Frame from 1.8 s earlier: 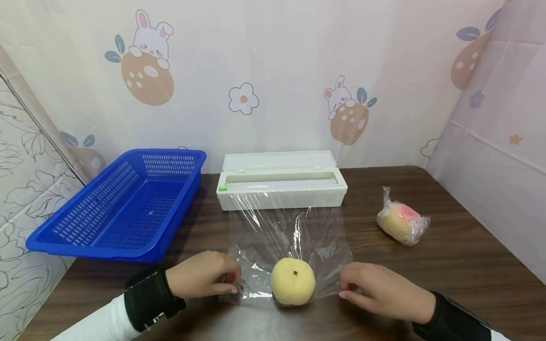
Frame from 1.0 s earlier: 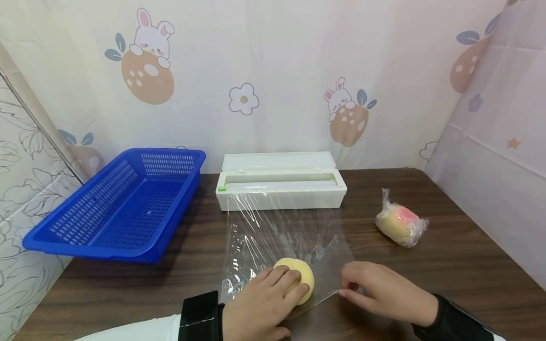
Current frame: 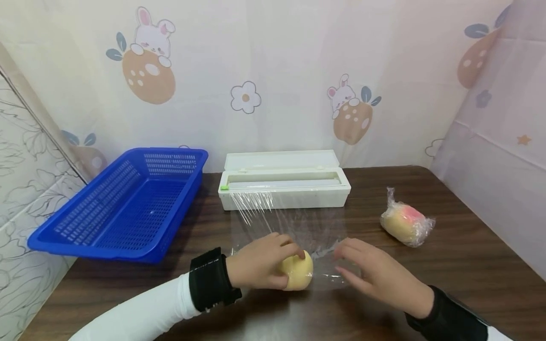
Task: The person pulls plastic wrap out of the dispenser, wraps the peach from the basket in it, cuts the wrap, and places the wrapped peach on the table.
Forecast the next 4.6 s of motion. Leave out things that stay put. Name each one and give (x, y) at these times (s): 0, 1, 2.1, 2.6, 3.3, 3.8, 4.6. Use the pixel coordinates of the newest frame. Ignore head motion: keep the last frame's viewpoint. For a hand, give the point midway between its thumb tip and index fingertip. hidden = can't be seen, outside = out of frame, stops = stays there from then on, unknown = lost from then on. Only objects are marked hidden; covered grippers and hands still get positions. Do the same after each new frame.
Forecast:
yellow-pink peach: (294, 270) (289, 256) (293, 240) (288, 232) (287, 227) stops
clear plastic wrap sheet: (290, 242) (289, 234) (291, 227) (290, 223) (287, 221) stops
left hand: (304, 272) (298, 237) (298, 241) (297, 228) (293, 223) (292, 222) (260, 198)
right hand: (340, 269) (306, 266) (305, 237) (300, 233) (297, 223) (297, 222) (290, 199)

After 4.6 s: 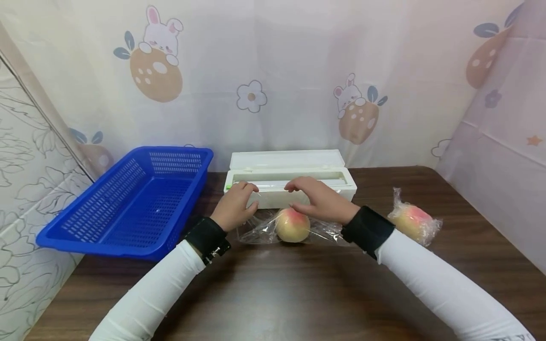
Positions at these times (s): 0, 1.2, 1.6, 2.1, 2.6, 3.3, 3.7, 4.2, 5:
clear plastic wrap sheet: (292, 221) (270, 222) (269, 223) (271, 221) (272, 220) (273, 221) (274, 221) (276, 221) (283, 219)
left hand: (266, 197) (258, 198) (255, 200) stops
right hand: (296, 199) (234, 183) (236, 186) (238, 187) (240, 188) (244, 187) (245, 188) (251, 187) (258, 188)

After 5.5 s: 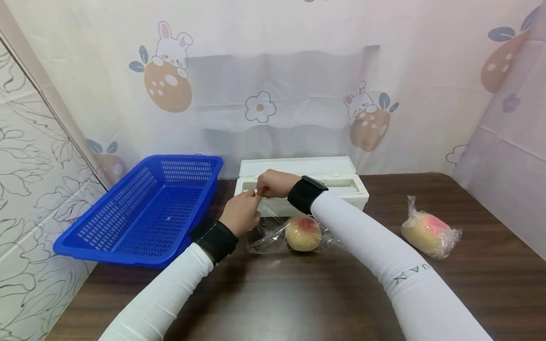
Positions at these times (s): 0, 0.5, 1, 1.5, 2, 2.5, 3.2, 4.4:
green slide cutter: hidden (271, 197) (288, 195) (296, 194) (308, 193) (322, 193) (330, 192) (335, 192)
right hand: (271, 196) (287, 194) (300, 197) (307, 197) (319, 196) (335, 197) (341, 196) (345, 196)

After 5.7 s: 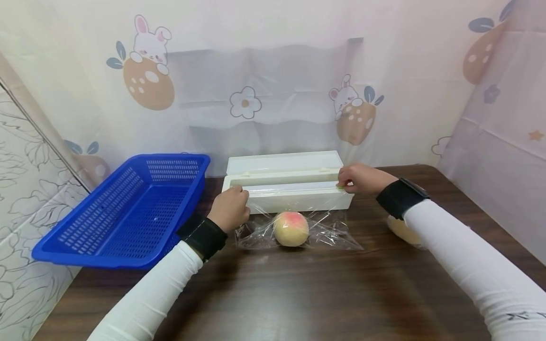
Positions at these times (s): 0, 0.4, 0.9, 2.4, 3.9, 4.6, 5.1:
yellow-pink peach: (291, 229) (291, 229) (291, 229) (291, 229) (290, 228) (294, 268) (298, 270)
clear plastic wrap sheet: (294, 224) (294, 225) (294, 228) (294, 231) (293, 227) (294, 268) (303, 274)
left hand: (251, 207) (251, 206) (251, 207) (270, 204) (296, 224) (300, 274) (302, 274)
right hand: (352, 188) (352, 188) (359, 189) (329, 207) (299, 225) (307, 274) (306, 276)

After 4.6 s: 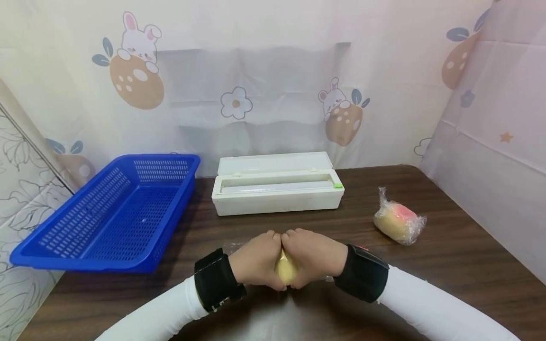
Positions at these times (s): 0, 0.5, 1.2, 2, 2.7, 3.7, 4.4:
yellow-pink peach: (286, 265) (289, 267) (294, 266) (289, 257) (286, 246) (290, 240) (289, 239)
clear plastic wrap sheet: (286, 265) (295, 271) (296, 267) (290, 258) (286, 247) (290, 241) (294, 240)
left hand: (292, 272) (293, 271) (297, 269) (296, 251) (295, 235) (298, 244) (296, 244)
right hand: (299, 270) (297, 273) (296, 266) (304, 249) (297, 248) (296, 237) (339, 246)

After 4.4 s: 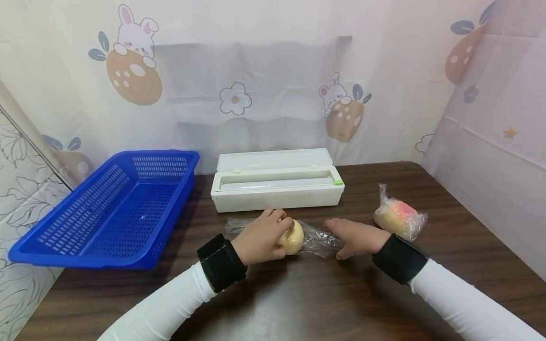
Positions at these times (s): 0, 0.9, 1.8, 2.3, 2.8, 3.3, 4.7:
clear plastic wrap sheet: (293, 238) (289, 236) (283, 236) (276, 236) (273, 237) (274, 237) (287, 239)
left hand: (295, 242) (295, 242) (294, 239) (280, 229) (254, 243) (255, 239) (292, 232)
right hand: (338, 244) (325, 226) (300, 228) (298, 237) (300, 236) (300, 234) (299, 232)

